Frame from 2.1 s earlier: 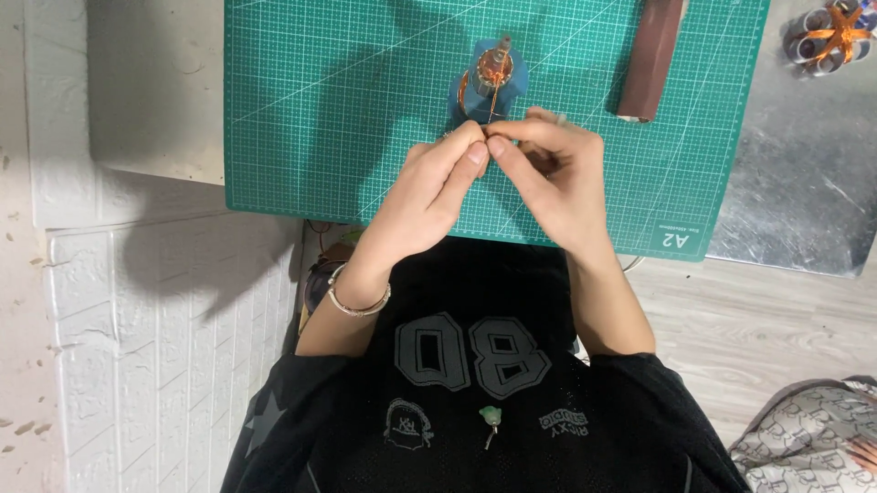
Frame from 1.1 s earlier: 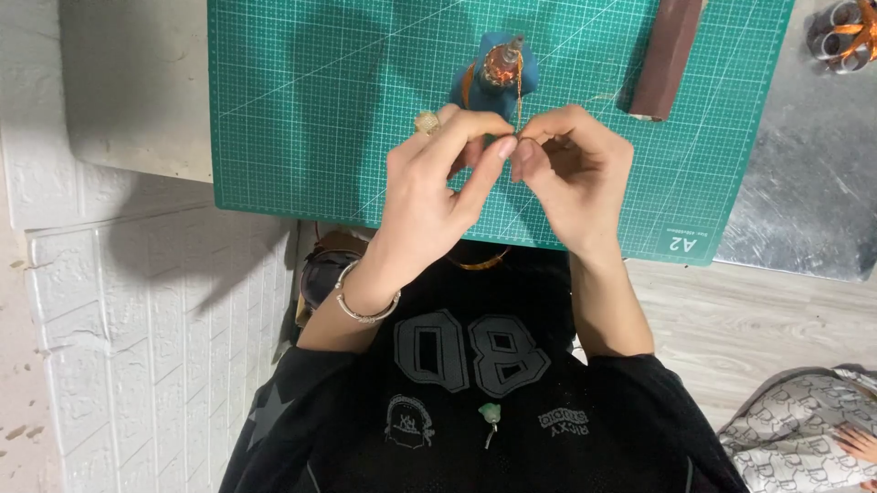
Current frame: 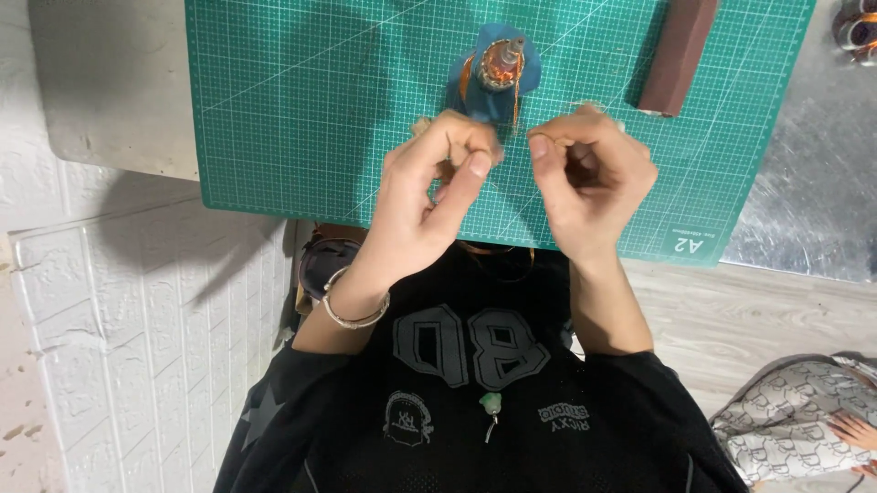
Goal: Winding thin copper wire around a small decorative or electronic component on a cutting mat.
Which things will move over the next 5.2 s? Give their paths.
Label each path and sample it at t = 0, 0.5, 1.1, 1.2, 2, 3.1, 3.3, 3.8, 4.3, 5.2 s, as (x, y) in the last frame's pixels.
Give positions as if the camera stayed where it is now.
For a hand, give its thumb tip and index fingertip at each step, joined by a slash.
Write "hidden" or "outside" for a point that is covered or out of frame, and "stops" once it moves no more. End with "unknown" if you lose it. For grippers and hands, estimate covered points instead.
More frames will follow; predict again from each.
thin copper-colored wire strand: (517, 126) (517, 116) (497, 135) (500, 133) (516, 142) (504, 137) (513, 134) (508, 142) stops
left hand: (486, 157)/(490, 169) (504, 182)/(512, 190) (512, 189)/(515, 193) (508, 195)/(514, 195) (481, 205)/(497, 222) (515, 196)/(524, 199) (520, 200)/(512, 214) (488, 159)/(492, 152) (498, 205)/(513, 211) (504, 196)/(520, 208)
right hand: (536, 132)/(536, 148) (517, 152)/(518, 165) (511, 155)/(501, 163) (510, 155)/(502, 160) (571, 181)/(557, 188) (532, 138)/(522, 157) (517, 152)/(508, 161) (547, 155)/(534, 175) (523, 177)/(519, 188) (503, 189)/(498, 200)

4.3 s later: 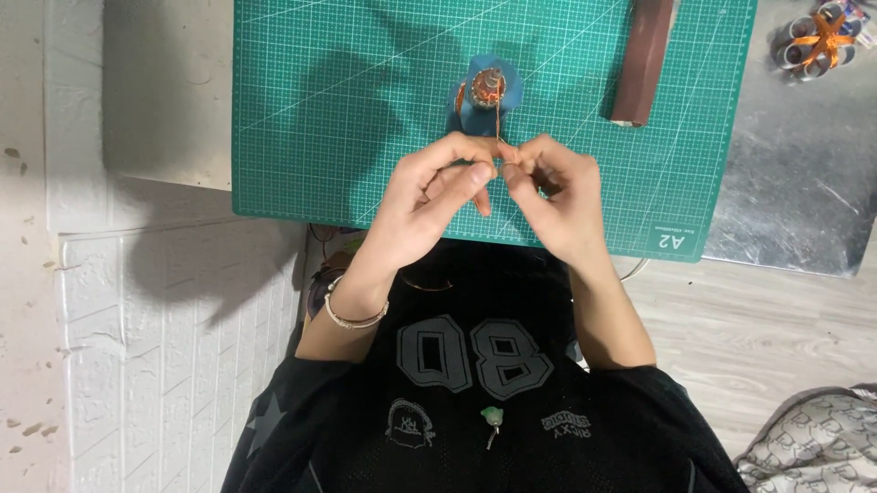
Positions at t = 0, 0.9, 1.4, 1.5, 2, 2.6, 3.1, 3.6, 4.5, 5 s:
left hand: (487, 171)/(500, 178) (491, 161)/(505, 172) (495, 183)/(497, 185) (496, 183)/(500, 186) (472, 145)/(478, 141) (445, 148)/(451, 148) (493, 186)/(504, 198) (504, 177)/(513, 188) (456, 143)/(461, 146) (466, 197)/(478, 209)
right hand: (510, 166)/(507, 175) (493, 174)/(489, 182) (494, 152)/(482, 160) (494, 154)/(482, 158) (527, 152)/(514, 164) (577, 167)/(568, 183) (501, 191)/(494, 194) (549, 134)/(528, 141) (568, 145)/(568, 161) (552, 175)/(548, 179)

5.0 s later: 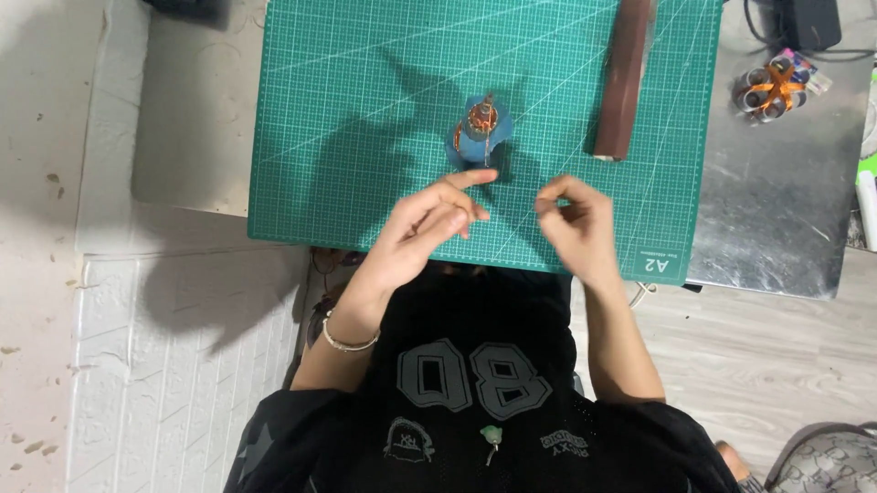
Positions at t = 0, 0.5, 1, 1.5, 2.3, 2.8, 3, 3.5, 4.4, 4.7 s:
thin copper-colored wire strand: (488, 160) (477, 166) (479, 162) (477, 160) (485, 162) (474, 159) (481, 158) (481, 154) (493, 142) (507, 123)
left hand: (462, 215)/(473, 226) (494, 207)/(504, 214) (485, 197)/(483, 196) (469, 169)/(473, 172) (396, 164)/(407, 169) (331, 175)/(341, 184) (324, 188)/(332, 196) (295, 203)/(302, 211) (217, 237)/(226, 240) (231, 235)/(249, 215)
right hand: (540, 201)/(537, 205) (516, 190)/(507, 191) (496, 171)/(490, 188) (511, 184)/(506, 198) (618, 187)/(617, 204) (689, 199)/(695, 214) (711, 203)/(713, 216) (729, 205)/(726, 221) (729, 207)/(727, 226) (726, 218)/(717, 205)

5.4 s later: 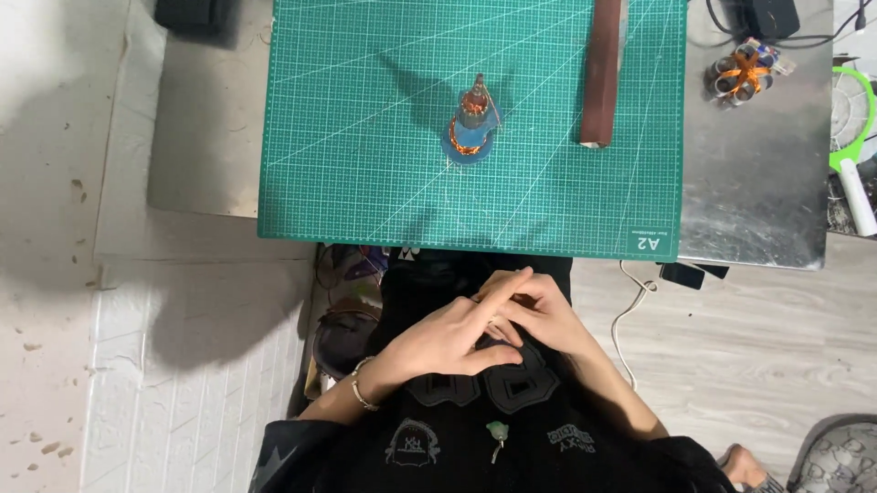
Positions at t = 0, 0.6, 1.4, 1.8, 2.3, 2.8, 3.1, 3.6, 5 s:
left hand: (514, 356)/(524, 269) (454, 139)/(458, 113) (477, 135)/(481, 138) (459, 134)/(468, 145) (474, 149)/(471, 156) (485, 128)/(492, 126) (495, 117)/(492, 119) (499, 105)/(487, 106) (507, 93)/(503, 95)
right hand: (486, 304)/(476, 307) (502, 198)/(489, 179) (486, 142)/(482, 132) (494, 133)/(488, 131) (482, 139)/(477, 129) (502, 140)/(492, 128) (505, 135)/(497, 124) (507, 133)/(496, 127) (526, 118)/(516, 117)

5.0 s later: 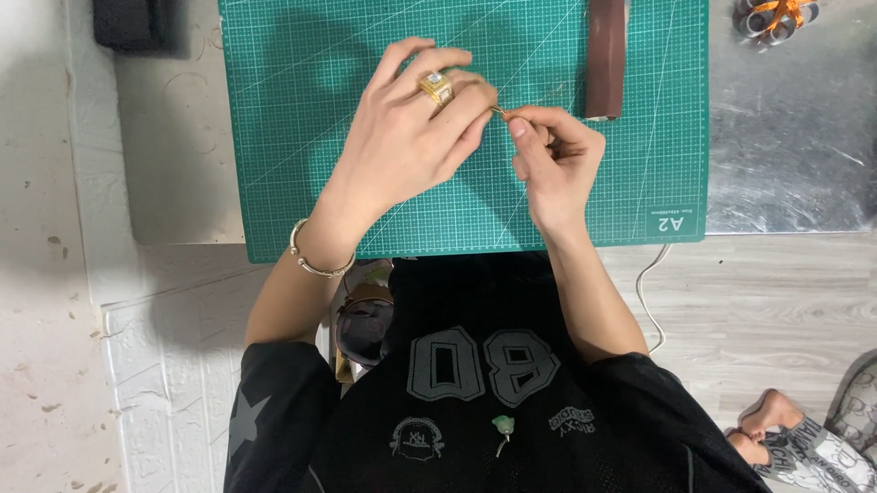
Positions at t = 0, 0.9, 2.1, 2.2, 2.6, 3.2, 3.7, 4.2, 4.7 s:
left hand: (488, 101)/(483, 103) (494, 92)/(499, 102) (498, 112)/(496, 117) (496, 111)/(496, 117) (487, 94)/(484, 96) (486, 94)/(479, 104) (484, 96)/(479, 102) (491, 112)/(483, 109) (480, 138)/(477, 124)
right hand: (515, 121)/(505, 118) (513, 117)/(507, 123) (511, 117)/(505, 117) (512, 117)/(505, 116) (517, 119)/(509, 122) (520, 123)/(516, 118) (521, 119)/(516, 122) (533, 119)/(522, 116) (509, 110)/(494, 100)

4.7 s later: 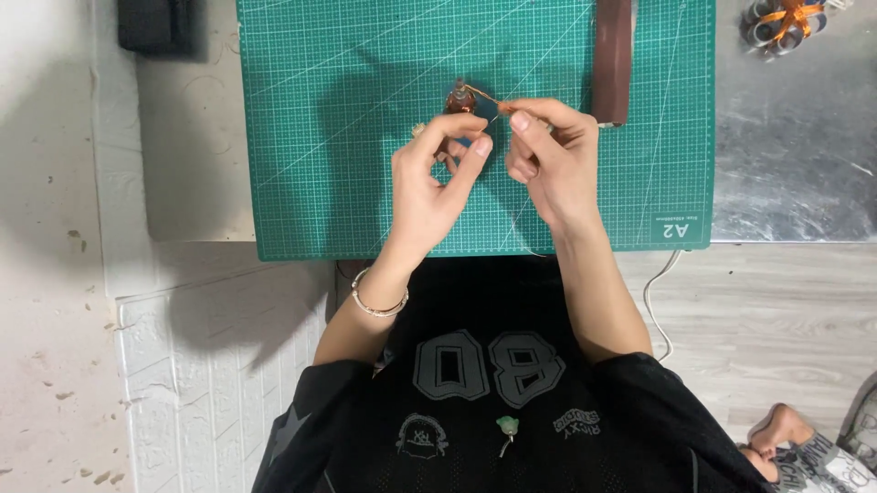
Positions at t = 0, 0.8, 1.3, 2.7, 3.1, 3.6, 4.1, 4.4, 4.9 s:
thin copper-colored wire strand: (495, 103) (496, 111) (500, 120) (494, 112) (503, 121) (498, 127) (495, 135) (494, 135) (499, 128)
left hand: (485, 141)/(483, 128) (493, 135)/(500, 128) (487, 138)/(504, 132) (486, 125)/(500, 115) (497, 121)/(500, 116) (493, 122)/(501, 124) (491, 122)/(499, 124) (490, 123)/(499, 128) (500, 149)/(501, 129)
right hand: (514, 115)/(500, 105) (510, 114)/(504, 121) (519, 131)/(510, 129) (500, 120)/(494, 121) (499, 121)/(500, 138) (513, 129)/(501, 136) (498, 136)/(495, 143) (495, 137)/(497, 149) (503, 135)/(503, 146)

